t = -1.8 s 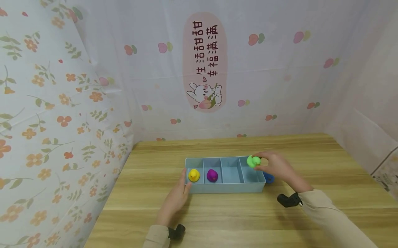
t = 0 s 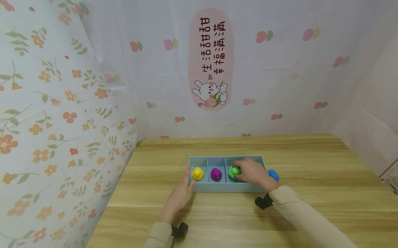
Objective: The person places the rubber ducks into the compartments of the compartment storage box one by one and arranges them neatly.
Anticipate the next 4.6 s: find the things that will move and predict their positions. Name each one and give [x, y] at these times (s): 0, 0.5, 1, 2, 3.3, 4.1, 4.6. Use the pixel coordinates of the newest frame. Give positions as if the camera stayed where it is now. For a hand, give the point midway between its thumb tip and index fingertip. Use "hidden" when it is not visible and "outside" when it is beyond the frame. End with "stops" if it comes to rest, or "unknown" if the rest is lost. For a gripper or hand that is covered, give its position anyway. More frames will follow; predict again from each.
right hand: [237, 174] [236, 176] [235, 176] [248, 163] [275, 170] [275, 177] [275, 176]

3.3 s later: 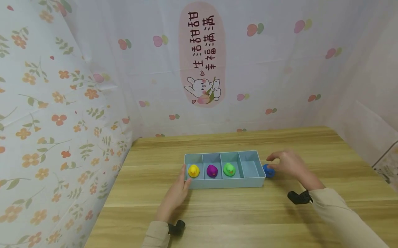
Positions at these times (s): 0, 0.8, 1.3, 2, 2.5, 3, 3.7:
blue rubber duck: [269, 171] [269, 170] [268, 170] [270, 161] [265, 156] [254, 159] [249, 166]
right hand: [270, 164] [270, 172] [270, 171] [273, 163] [268, 158] [258, 160] [251, 168]

